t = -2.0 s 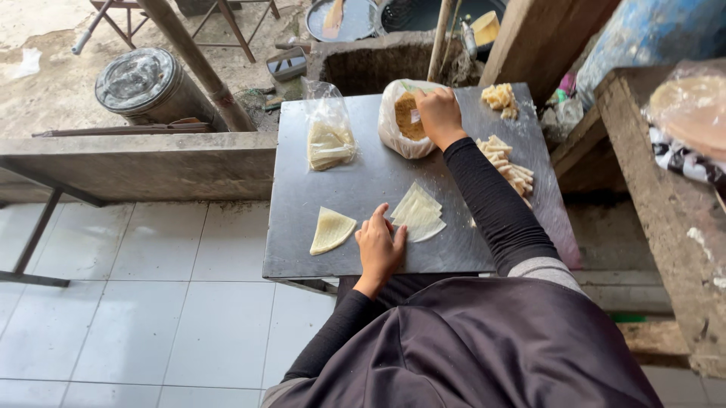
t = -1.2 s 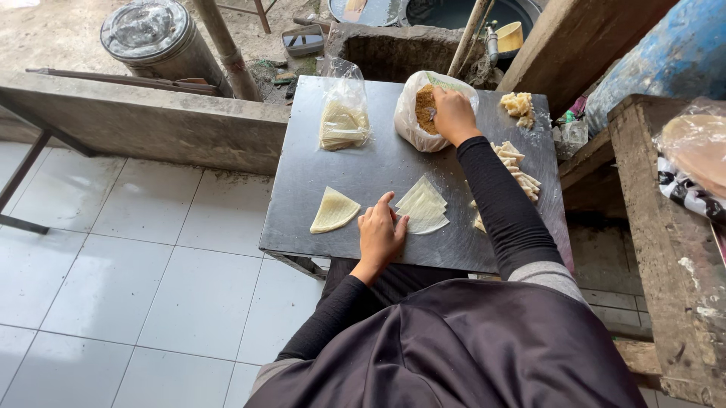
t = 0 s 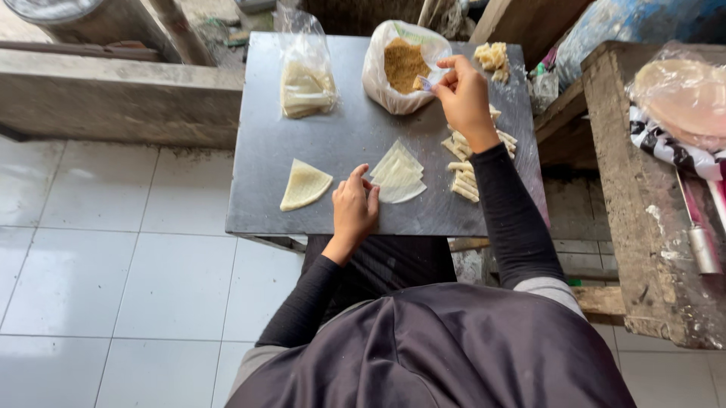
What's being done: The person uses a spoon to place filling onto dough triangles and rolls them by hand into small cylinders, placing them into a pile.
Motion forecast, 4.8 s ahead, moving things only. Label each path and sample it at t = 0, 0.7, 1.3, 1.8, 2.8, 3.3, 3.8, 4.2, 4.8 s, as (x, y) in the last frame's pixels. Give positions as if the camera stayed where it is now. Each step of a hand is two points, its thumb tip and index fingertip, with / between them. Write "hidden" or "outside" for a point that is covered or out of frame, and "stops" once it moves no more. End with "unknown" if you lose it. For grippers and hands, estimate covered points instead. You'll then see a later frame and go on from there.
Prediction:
small white plastic spoon: (424, 83) (393, 182) (398, 119) (402, 65) stops
left hand: (378, 189)/(365, 164) (374, 191)/(361, 164) (373, 190)/(360, 161) (379, 188)/(368, 160) (377, 187)/(372, 162) (379, 190)/(367, 161) (391, 182)/(384, 156) (400, 194)/(401, 168) (397, 192)/(407, 167)
right hand: (434, 85)/(440, 66) (404, 179)/(394, 166) (423, 168)/(413, 155) (410, 58)/(415, 38) (421, 176)/(423, 154) (415, 180)/(424, 157) (416, 179)/(425, 159) (410, 181)/(417, 160) (405, 182)/(407, 156)

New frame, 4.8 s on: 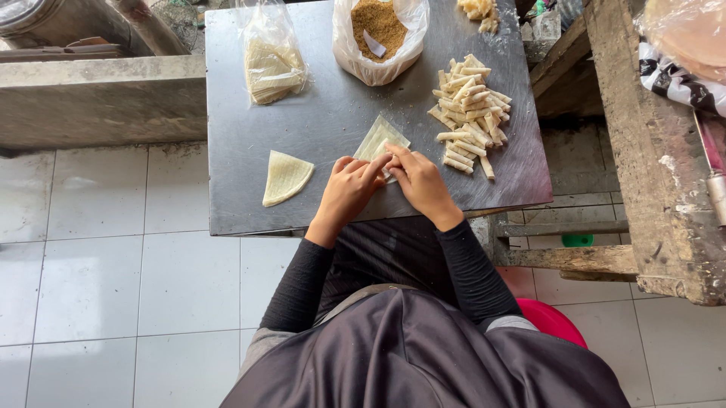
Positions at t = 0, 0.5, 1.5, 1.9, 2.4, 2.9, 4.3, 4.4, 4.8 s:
thin dough wrapper: (386, 160) (383, 159) (385, 167) (388, 174) (387, 175) (386, 175) (385, 179) (385, 178) (386, 171)
left hand: (382, 179)/(387, 152) (384, 174)/(376, 141) (391, 178)/(369, 150) (385, 187)/(382, 164) (388, 180)/(368, 152) (382, 178)/(378, 158) (375, 181)/(374, 165) (381, 183)/(372, 165) (374, 153)/(349, 125)
right hand: (388, 167)/(386, 140) (391, 171)/(389, 135) (388, 176)/(381, 143) (394, 182)/(393, 147) (388, 182)/(392, 143) (391, 180)/(390, 147) (389, 181)/(391, 156) (389, 178)/(393, 153) (387, 145)/(401, 128)

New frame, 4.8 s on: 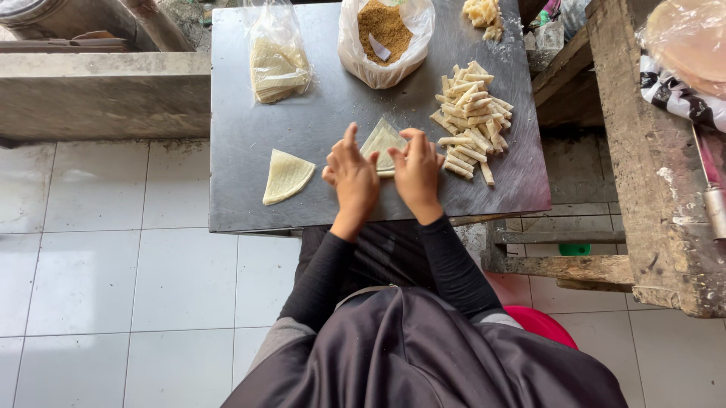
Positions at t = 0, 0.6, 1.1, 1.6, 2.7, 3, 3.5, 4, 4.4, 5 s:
small white plastic spoon: (379, 48) (379, 48) (379, 48) (379, 48) (367, 46) (367, 48) (376, 34) (372, 40) (374, 33) (377, 21)
thin dough wrapper: (386, 173) (446, 153) (482, 146) (494, 156) hidden hidden hidden hidden hidden hidden
left hand: (374, 154)/(350, 126) (362, 163)/(340, 138) (364, 164)/(342, 139) stops
right hand: (387, 148)/(402, 131) (439, 154)/(446, 135) (482, 146)/(496, 132) (492, 161)/(504, 150) (376, 52)/(371, 29) (381, 51)/(372, 31) (384, 34)/(381, 18) (380, 19)/(368, 5) (374, 6)/outside (386, 17)/outside

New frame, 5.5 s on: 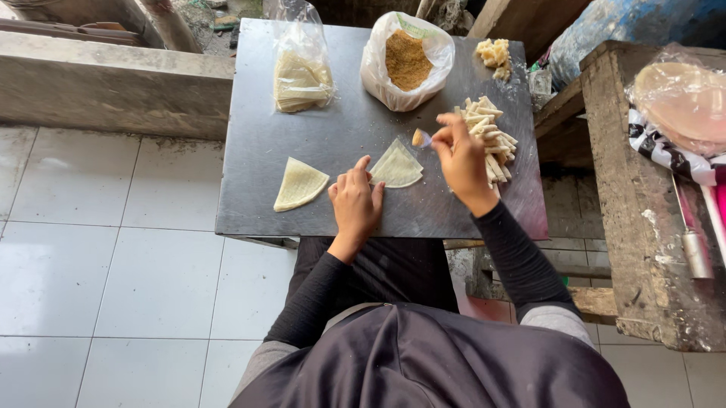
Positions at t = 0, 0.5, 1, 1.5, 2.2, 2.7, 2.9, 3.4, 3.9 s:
small white plastic spoon: (423, 138) (396, 176) hidden hidden (423, 68) (401, 75) stops
left hand: (382, 184)/(366, 156) (381, 181)/(365, 155) (375, 180)/(370, 156) (377, 181)/(372, 156) (388, 180)/(384, 154) (390, 181)/(387, 154) (391, 180)/(387, 153) (392, 178)/(391, 153) (394, 191)/(396, 153)
right hand: (434, 140)/(441, 119) (402, 178)/(397, 162) (408, 175)/(401, 165) (411, 173)/(405, 168) (415, 78)/(422, 55) (424, 165)/(431, 150) (419, 177)/(425, 161) (410, 172)/(414, 156) (406, 173)/(405, 155)

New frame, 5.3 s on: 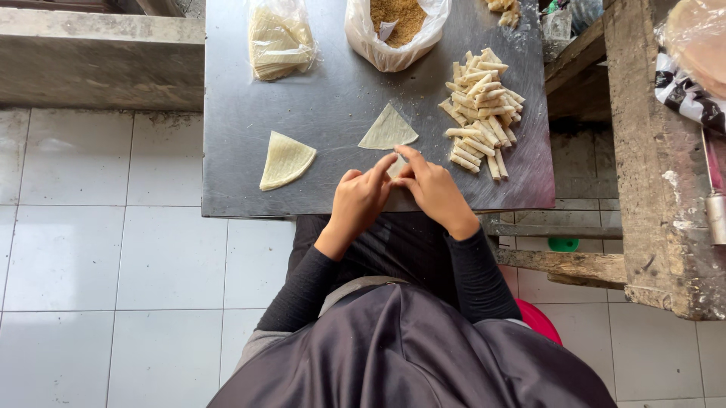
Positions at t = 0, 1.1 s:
left hand: (392, 181)/(392, 156) (392, 176)/(378, 148)

